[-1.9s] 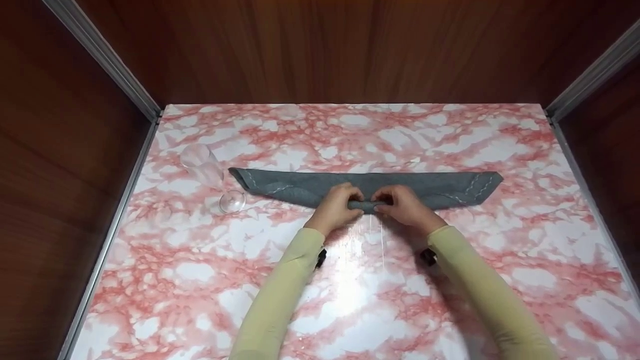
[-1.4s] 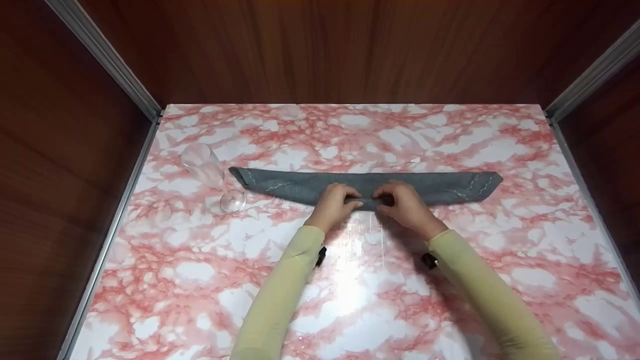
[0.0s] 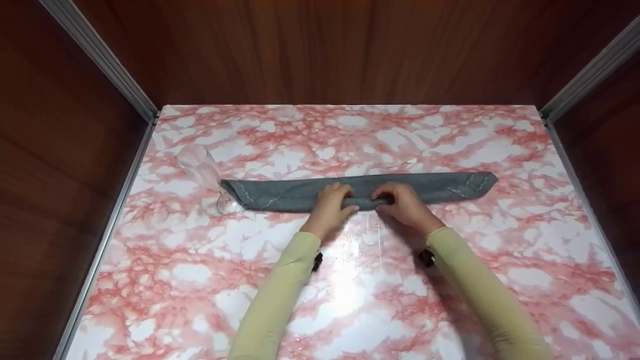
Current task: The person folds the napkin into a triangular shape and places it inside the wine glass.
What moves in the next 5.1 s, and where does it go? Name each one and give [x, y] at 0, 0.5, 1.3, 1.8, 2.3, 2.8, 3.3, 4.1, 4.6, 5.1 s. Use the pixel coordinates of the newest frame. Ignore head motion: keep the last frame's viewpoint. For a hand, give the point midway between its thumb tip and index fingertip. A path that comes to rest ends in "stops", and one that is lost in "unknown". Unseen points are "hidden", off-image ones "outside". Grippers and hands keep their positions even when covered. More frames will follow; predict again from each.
right hand: [378, 200] [378, 199] [381, 199] [386, 197] [375, 197] [374, 196] [379, 193] [377, 188] stops

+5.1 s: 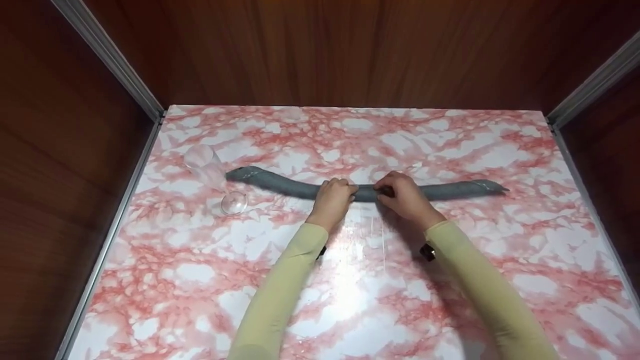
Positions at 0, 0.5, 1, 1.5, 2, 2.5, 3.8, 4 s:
grey cloth napkin: [366, 193] [366, 192] [367, 192] [365, 193] [365, 194] [366, 197] [370, 176] [372, 170]
left hand: [362, 191] [361, 186] [362, 189] [361, 189] [363, 189] [364, 191] [377, 169] [381, 164]
right hand: [380, 189] [379, 188] [379, 189] [377, 189] [375, 191] [376, 192] [387, 169] [393, 161]

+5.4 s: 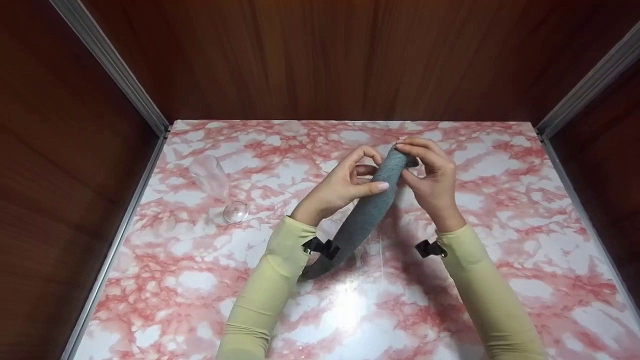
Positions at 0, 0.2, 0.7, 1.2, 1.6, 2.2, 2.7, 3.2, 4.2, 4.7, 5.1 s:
left hand: [389, 172] [392, 171] [396, 164] [395, 160] [399, 157] [403, 150] [396, 145] [402, 148] [394, 146] [396, 143] [401, 148]
right hand: [402, 153] [405, 150] [407, 139] [410, 134] [410, 132] [413, 134] [411, 141] [406, 149] [402, 149] [395, 151] [384, 157]

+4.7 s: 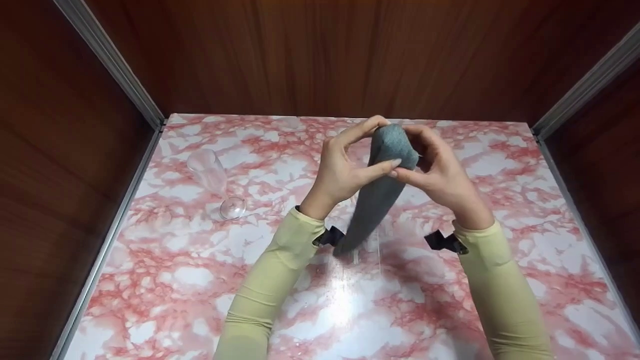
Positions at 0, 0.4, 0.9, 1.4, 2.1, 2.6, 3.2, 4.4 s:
grey cloth napkin: [381, 190] [384, 192] [385, 191] [390, 190] [405, 181] [397, 189] stops
left hand: [399, 141] [404, 145] [404, 144] [413, 183] [393, 233] [397, 157] [411, 141] [415, 137]
right hand: [397, 148] [386, 154] [394, 146] [403, 145] [416, 135] [404, 146] stops

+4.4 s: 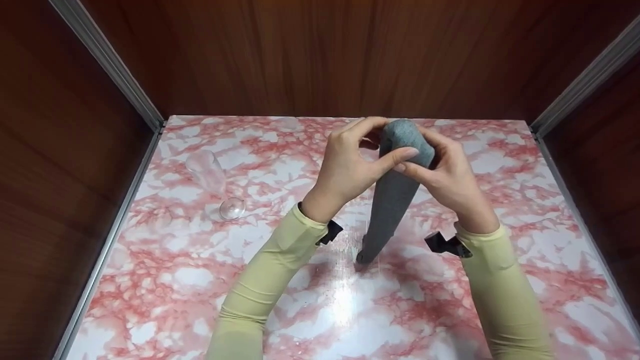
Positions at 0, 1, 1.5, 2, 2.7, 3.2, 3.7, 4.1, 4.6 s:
clear wine glass: [211, 182] [211, 182] [211, 182] [211, 182] [211, 182] [211, 182] [213, 181] [229, 182] [273, 186]
left hand: [410, 135] [326, 175] [270, 194] [222, 202] [211, 188] [214, 183] [212, 176] [230, 177] [273, 179]

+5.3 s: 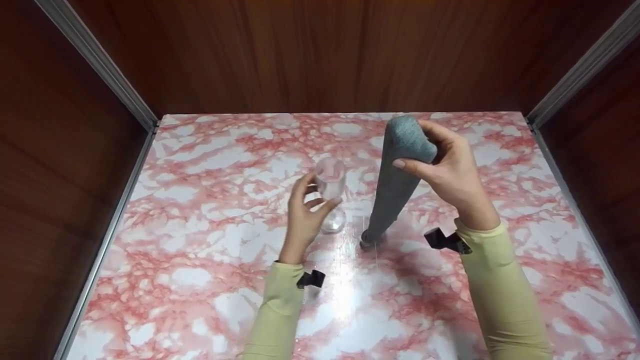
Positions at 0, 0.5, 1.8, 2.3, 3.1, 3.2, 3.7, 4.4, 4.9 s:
grey cloth napkin: [396, 180] [399, 180] [407, 168] [409, 159] [394, 153] [393, 147] [385, 119] [372, 99] [368, 98]
clear wine glass: [331, 190] [349, 191] stops
left hand: [335, 180] [353, 182] [388, 202] [386, 143] [384, 129] [383, 129] [374, 120] [360, 117] [353, 127]
right hand: [405, 142] [407, 141] [416, 142] [413, 144] [396, 167] [396, 171] [417, 137] [389, 126] [380, 127]

